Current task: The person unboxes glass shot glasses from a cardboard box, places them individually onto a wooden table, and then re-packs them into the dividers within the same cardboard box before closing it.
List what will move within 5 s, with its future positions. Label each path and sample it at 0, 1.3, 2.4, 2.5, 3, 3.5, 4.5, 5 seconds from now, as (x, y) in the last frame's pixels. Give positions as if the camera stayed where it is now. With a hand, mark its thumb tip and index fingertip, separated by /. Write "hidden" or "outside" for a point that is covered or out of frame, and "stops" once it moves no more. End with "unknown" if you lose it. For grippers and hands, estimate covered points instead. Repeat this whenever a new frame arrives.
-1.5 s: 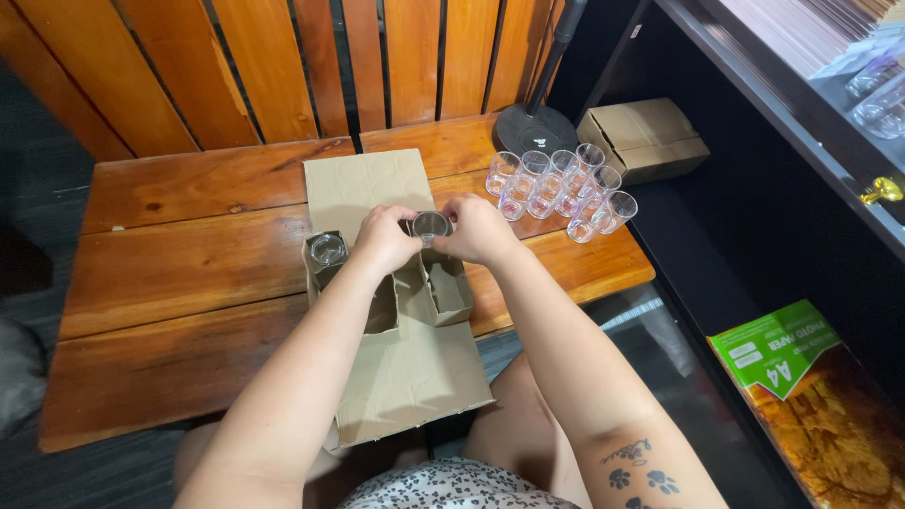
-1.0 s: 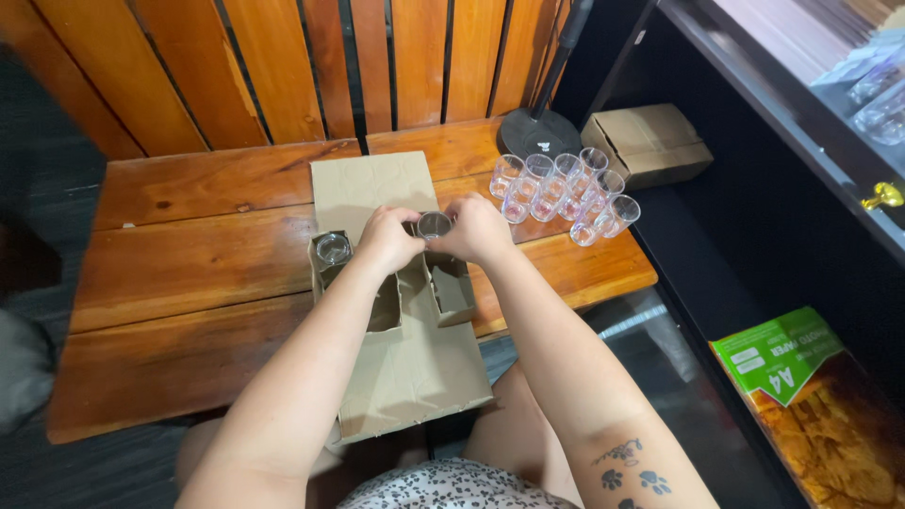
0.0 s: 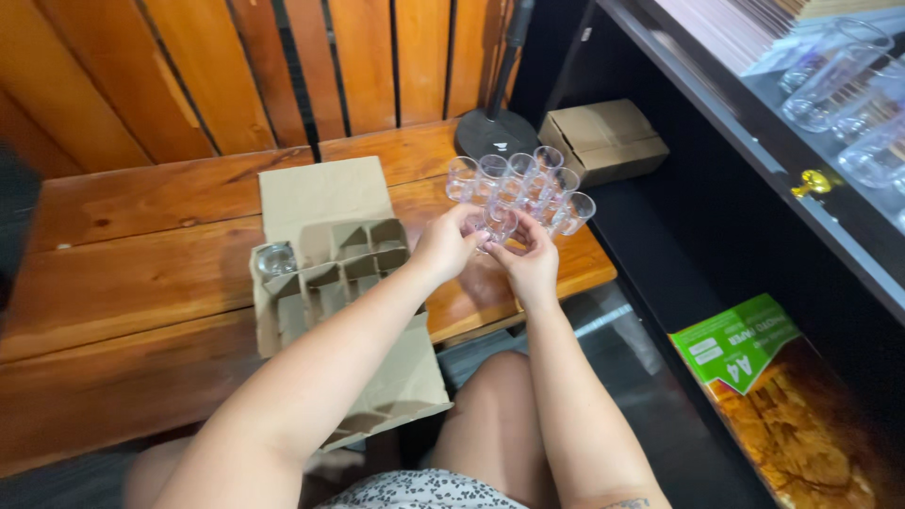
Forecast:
clear shot glass: (493, 226) (519, 219) (513, 225) stops
clear shot glass: (276, 262) (276, 262) (276, 262) (276, 262) (264, 258) (265, 256) (391, 227) (470, 222)
left hand: (483, 236)/(482, 213) (518, 238)/(498, 215) (261, 266)/(255, 249) (247, 273)/(243, 259) (250, 271)/(252, 259) (248, 273)/(253, 260) (393, 232)/(370, 222) (479, 251)/(456, 223)
right hand: (483, 246)/(514, 209) (516, 236)/(536, 228) (361, 227)/(359, 223) (319, 251)/(313, 233) (265, 280)/(281, 253) (244, 284)/(281, 255) (388, 254)/(406, 211) (466, 253)/(487, 229)

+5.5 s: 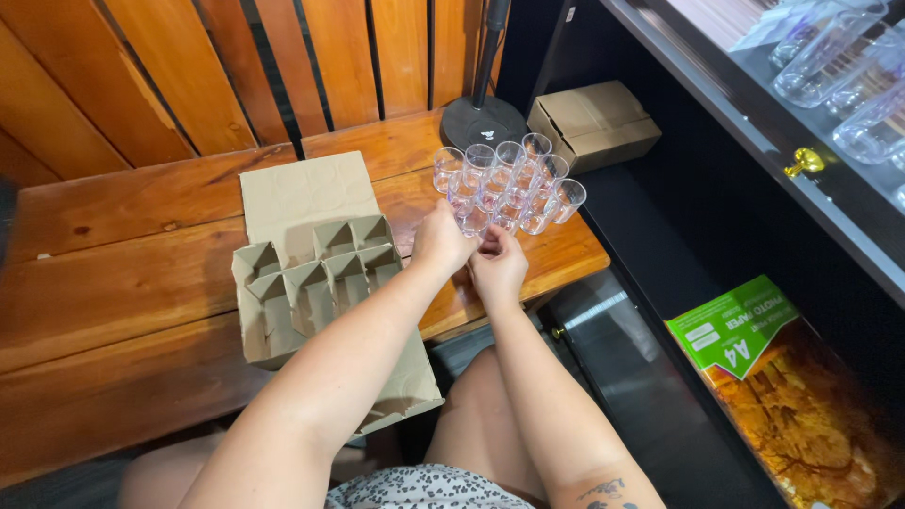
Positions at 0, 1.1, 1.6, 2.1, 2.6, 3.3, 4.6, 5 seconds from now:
left hand: (477, 241)/(454, 218) (462, 264)/(447, 238) (255, 439)/(248, 438) (266, 491)/(250, 469) (279, 390)/(240, 341) (268, 316)/(260, 320) (164, 232)/(230, 242) (248, 262)/(234, 241)
right hand: (473, 244)/(489, 230) (485, 246)/(494, 249) (438, 433)/(461, 409) (436, 413)/(422, 412) (397, 348)/(394, 303) (379, 286)/(384, 279) (406, 256)/(402, 244) (410, 256)/(393, 249)

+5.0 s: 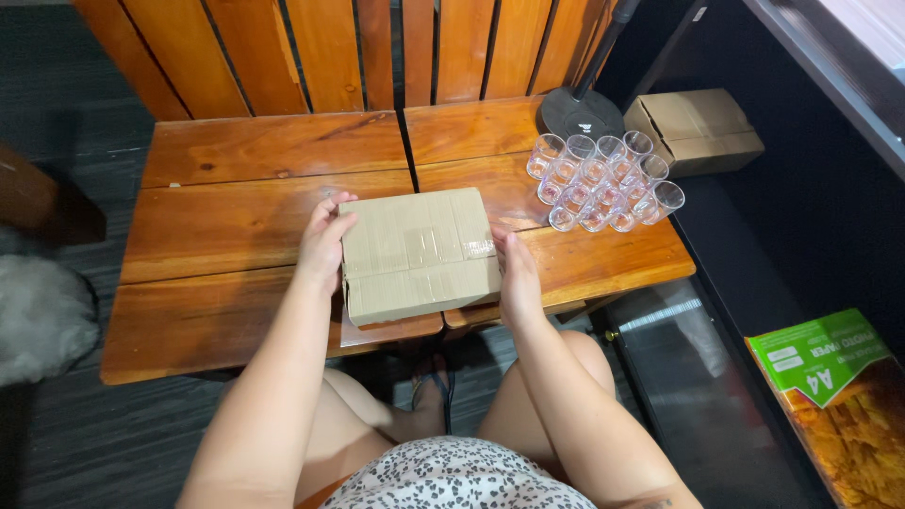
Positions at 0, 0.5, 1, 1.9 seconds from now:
left hand: (357, 216)/(346, 194) (346, 238)/(342, 220) (367, 251)/(364, 233) (393, 319)/(384, 264)
right hand: (511, 231)/(491, 224) (494, 283)/(514, 284) (483, 285)/(505, 272) (459, 351)/(476, 314)

